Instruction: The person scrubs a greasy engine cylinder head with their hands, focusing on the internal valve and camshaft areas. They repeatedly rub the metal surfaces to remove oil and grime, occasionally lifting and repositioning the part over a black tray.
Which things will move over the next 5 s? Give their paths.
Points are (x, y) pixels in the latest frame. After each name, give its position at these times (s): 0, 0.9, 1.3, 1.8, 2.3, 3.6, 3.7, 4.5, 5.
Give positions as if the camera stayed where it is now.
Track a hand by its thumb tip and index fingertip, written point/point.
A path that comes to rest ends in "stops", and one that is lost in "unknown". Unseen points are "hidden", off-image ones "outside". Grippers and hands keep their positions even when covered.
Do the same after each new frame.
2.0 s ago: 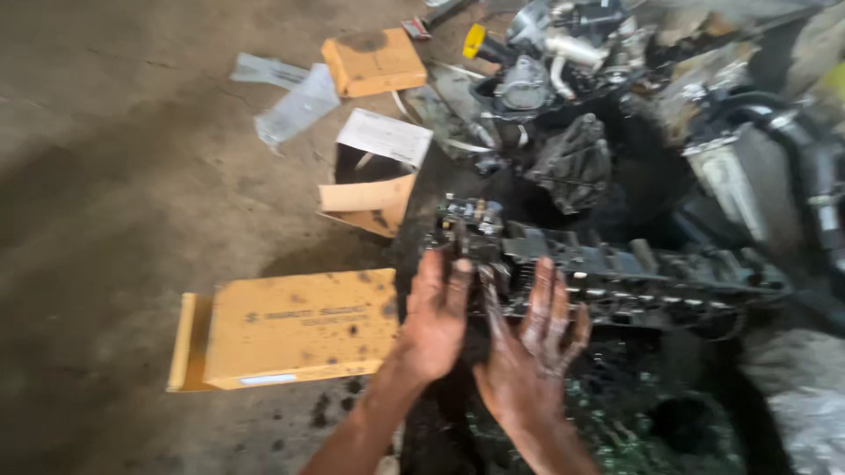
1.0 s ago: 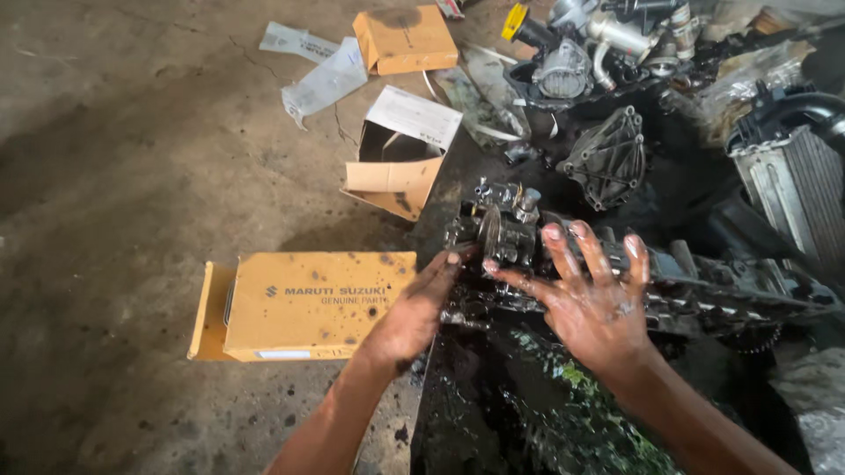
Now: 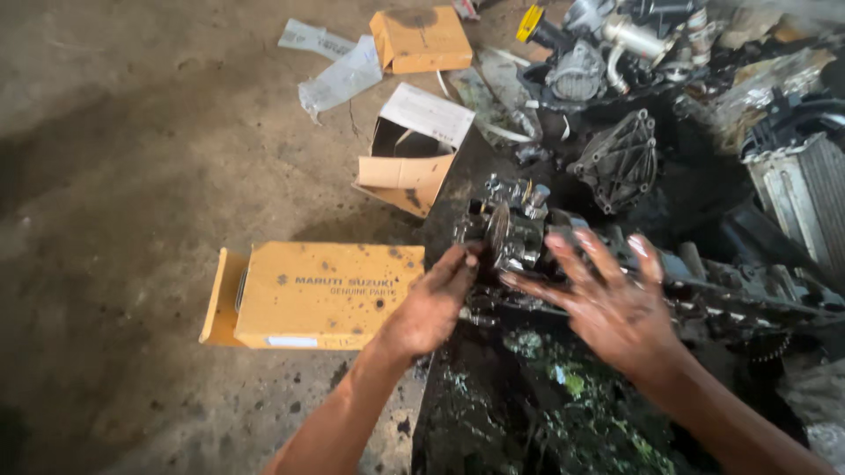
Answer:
left hand: (468, 264)/(480, 249) (475, 279)/(485, 250) (483, 276)/(485, 245) (484, 277)/(482, 238) (504, 286)/(480, 234) stops
right hand: (570, 272)/(503, 270) (544, 321)/(526, 264) (556, 286)/(546, 259) (523, 278)/(521, 233) (528, 323)/(516, 239) (534, 259)/(518, 242) (526, 259)/(512, 239) (525, 273)/(515, 243) (512, 265)/(514, 234)

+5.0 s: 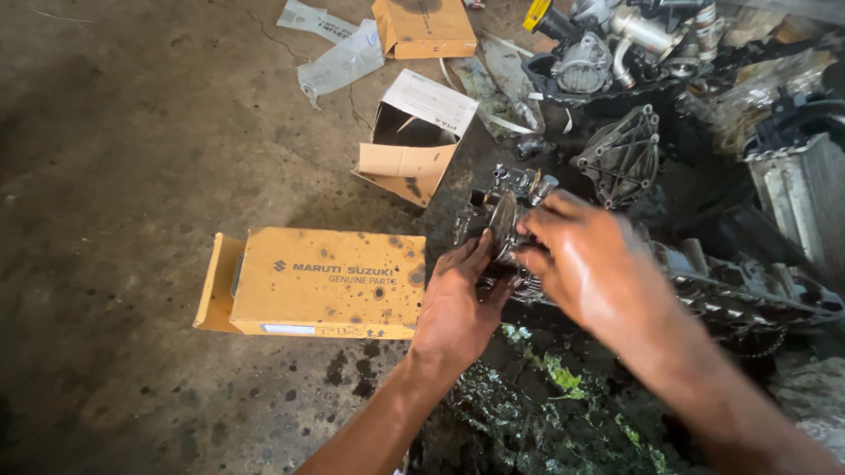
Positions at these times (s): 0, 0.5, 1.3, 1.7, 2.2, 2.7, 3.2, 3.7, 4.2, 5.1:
greasy engine cylinder head with camshafts: (642, 269) (634, 265) (643, 273) (648, 273) (659, 267) (653, 274) (654, 272) (649, 270) (647, 266) (642, 289)
left hand: (508, 283)/(486, 231) (506, 282)/(482, 231) (507, 283)/(486, 232) (508, 288)/(491, 238) (512, 290)/(489, 235) (513, 286)/(491, 232) (494, 293)/(487, 240) (459, 290)/(486, 241) (459, 287)/(484, 243) (534, 313)/(505, 251)
right hand: (521, 261)/(524, 229) (515, 258)/(521, 225) (542, 256)/(523, 235) (521, 264)/(520, 231) (526, 267)/(531, 217) (523, 286)/(536, 228) (510, 311)/(536, 257) (548, 298)/(519, 264) (541, 292)/(510, 249) (560, 310)/(519, 255)

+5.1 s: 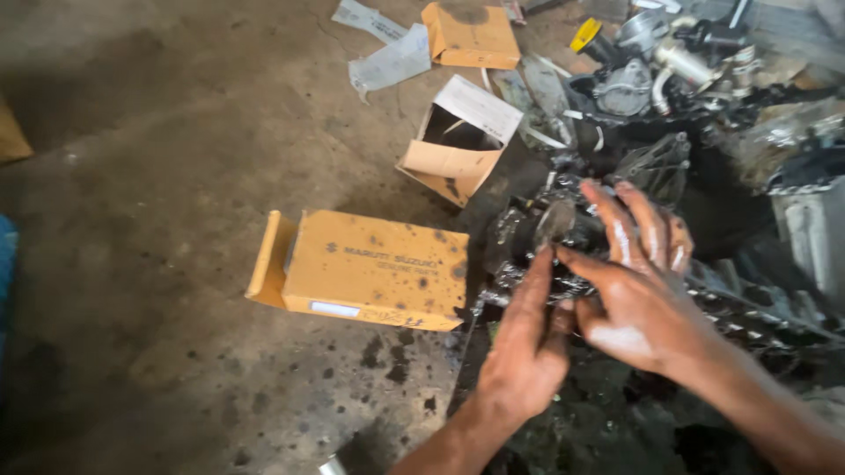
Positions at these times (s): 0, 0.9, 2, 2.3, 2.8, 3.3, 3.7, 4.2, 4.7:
greasy engine cylinder head with camshafts: (667, 296) (655, 270) (659, 262) (657, 265) stops
left hand: (562, 308)/(539, 249) (545, 247)/(543, 210) (538, 238)/(546, 204) (531, 242)/(541, 216) (531, 248)/(527, 226) (528, 245)/(535, 221) (530, 226)/(543, 211) (526, 223)/(530, 206) (521, 223)/(532, 210)
right hand: (583, 309)/(551, 254) (632, 209)/(628, 184) (627, 211)/(625, 181) (622, 210)/(619, 184) (627, 203)/(607, 205) (626, 204)/(607, 201) (621, 202)/(602, 197) (620, 207)/(606, 210) (630, 200)/(604, 210)

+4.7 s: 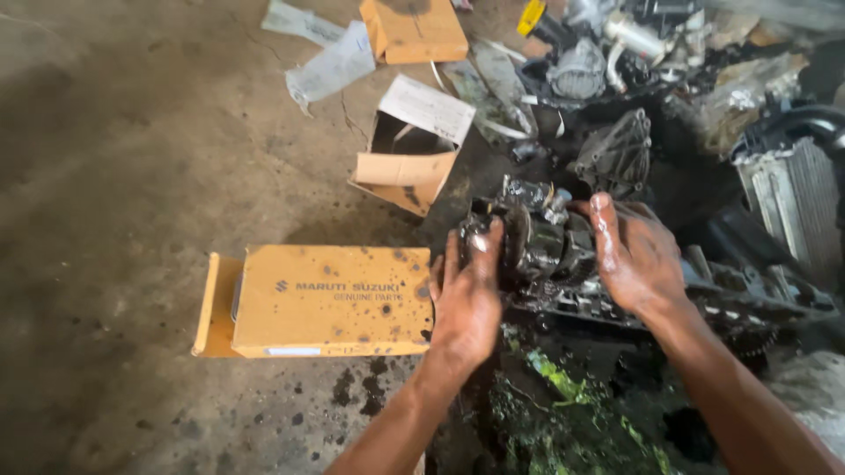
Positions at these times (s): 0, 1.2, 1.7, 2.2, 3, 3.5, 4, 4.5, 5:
greasy engine cylinder head with camshafts: (639, 274) (628, 267) (629, 267) (631, 273) (630, 263) (646, 264) (644, 290) (656, 292) (656, 292)
left hand: (487, 241)/(501, 217) (534, 289)/(514, 223) (517, 304)/(496, 245) (528, 289)/(502, 238) (540, 271)/(495, 217) (544, 299)/(491, 231) (533, 296)/(489, 232) (505, 389)/(509, 370) (472, 340)/(453, 330)
right hand: (603, 198)/(579, 207) (608, 195)/(590, 204) (600, 205)/(588, 195) (612, 205)/(595, 206) (593, 196)/(576, 203) (616, 180)/(582, 185) (617, 393)/(621, 382) (536, 403)/(523, 369) (598, 406)/(591, 390)

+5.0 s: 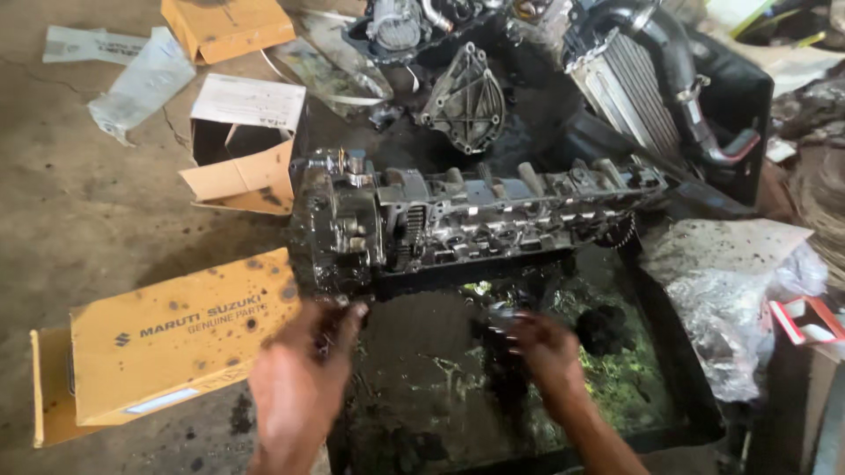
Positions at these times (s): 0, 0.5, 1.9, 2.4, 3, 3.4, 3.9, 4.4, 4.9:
greasy engine cylinder head with camshafts: (482, 219) (499, 216) (507, 239) (505, 237) (510, 237) (505, 234) (499, 229) (500, 229) (492, 229)
small dark scrubber: hidden hidden hidden hidden hidden (519, 307) (436, 300) (406, 295) (398, 274)
left hand: (356, 322)/(340, 319) (392, 252)/(346, 158) (429, 268)/(367, 260) (387, 222)/(335, 250) (381, 206)/(335, 247) (386, 208)/(337, 246) (402, 275)/(352, 290) (388, 306)/(371, 281) (371, 275)/(390, 262)
right hand: (519, 331)/(513, 318) (516, 271)/(549, 184) (464, 248)/(461, 199) (432, 218)/(449, 179) (518, 303)/(526, 275) (521, 322)/(521, 297) (444, 344)/(443, 309) (420, 312)/(399, 280) (422, 304)/(399, 279)

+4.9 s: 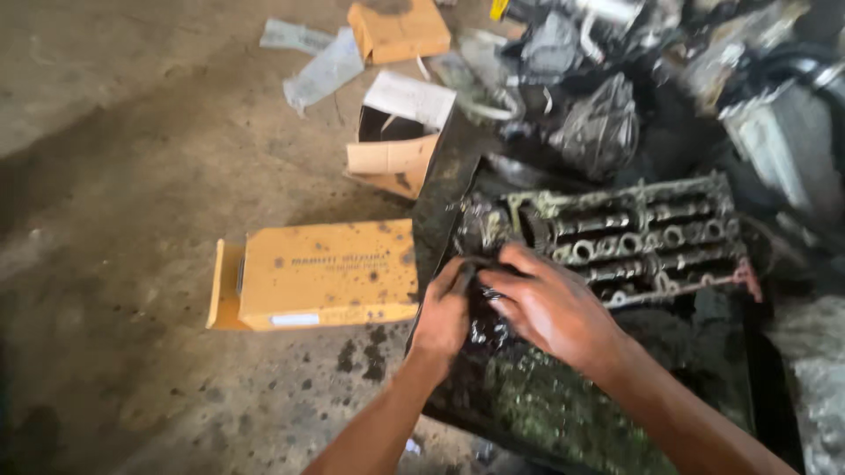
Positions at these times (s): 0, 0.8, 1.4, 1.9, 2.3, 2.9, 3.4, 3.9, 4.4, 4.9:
small dark scrubber: (494, 274) (495, 239) (617, 334) (617, 348) (534, 241) (647, 287) (621, 320) (610, 327) (536, 207) (623, 231)
left hand: (468, 270)/(485, 264) (475, 259)/(462, 229) (489, 237)/(440, 237) (492, 259)/(457, 242) (491, 265)/(459, 247) (486, 261)/(454, 244) (531, 269)/(507, 219) (545, 274)/(525, 220) (534, 277)/(519, 219) (534, 279)/(518, 218)
right hand: (511, 307)/(493, 280) (497, 249)/(495, 223) (626, 350)/(626, 337) (604, 351)/(605, 340) (541, 291)/(526, 254) (642, 352)/(641, 310) (622, 342)/(628, 317) (619, 348)/(619, 321) (561, 248)/(515, 206) (591, 282)/(579, 241)

